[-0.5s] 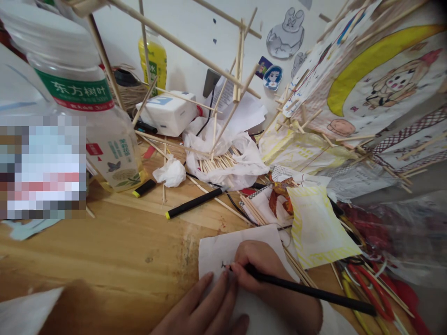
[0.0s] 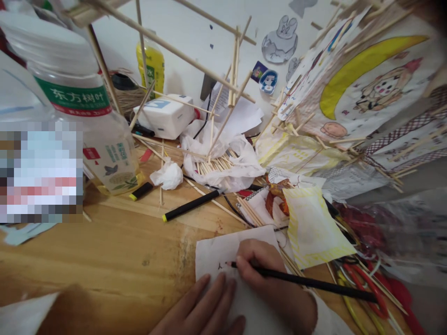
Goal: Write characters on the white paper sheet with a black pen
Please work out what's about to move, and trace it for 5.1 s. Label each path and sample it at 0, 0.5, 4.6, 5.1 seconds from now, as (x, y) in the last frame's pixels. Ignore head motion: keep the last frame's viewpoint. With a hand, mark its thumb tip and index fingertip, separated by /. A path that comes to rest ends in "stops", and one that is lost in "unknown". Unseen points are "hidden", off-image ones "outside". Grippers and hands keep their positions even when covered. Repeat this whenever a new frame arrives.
black pen: (306, 282) (358, 306) outside (307, 258)
white paper sheet: (242, 282) hidden outside (283, 306)
right hand: (238, 254)/(244, 270) (292, 217)/(282, 227) outside (250, 263)/(258, 266)

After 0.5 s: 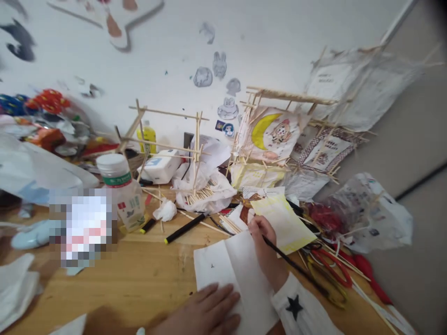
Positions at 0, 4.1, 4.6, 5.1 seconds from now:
black pen: (297, 267) (312, 304) (270, 248) (276, 256)
white paper sheet: hidden (253, 289) (249, 278) (246, 272)
right hand: (252, 220)/(250, 229) (247, 294)/(241, 302) (231, 261)/(239, 263) (235, 263)/(248, 270)

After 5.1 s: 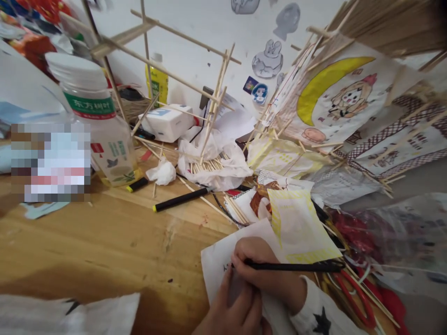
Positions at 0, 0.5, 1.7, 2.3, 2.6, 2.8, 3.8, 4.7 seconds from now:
left hand: (263, 316)/(257, 317) (263, 320)/(260, 319) (266, 328)/(261, 323) (265, 330)/(261, 322) (264, 328)/(259, 320) (263, 329)/(262, 321) outside/(265, 323) outside/(264, 322)

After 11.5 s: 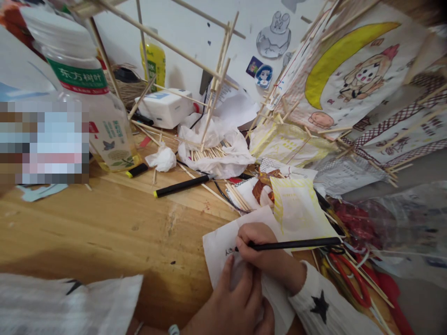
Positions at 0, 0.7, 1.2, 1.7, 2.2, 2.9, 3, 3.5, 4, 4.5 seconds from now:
black pen: (289, 245) (288, 241) (289, 244) (290, 244) (290, 243) (305, 245) (305, 264) (292, 243) (290, 247) (290, 246)
right hand: (236, 239)/(248, 253) (237, 239)/(249, 252) (236, 240)/(249, 253) (236, 238)/(250, 252) (236, 240)/(249, 254) (259, 225)/(249, 228) (255, 235)/(248, 238) (235, 238)/(249, 254) stops

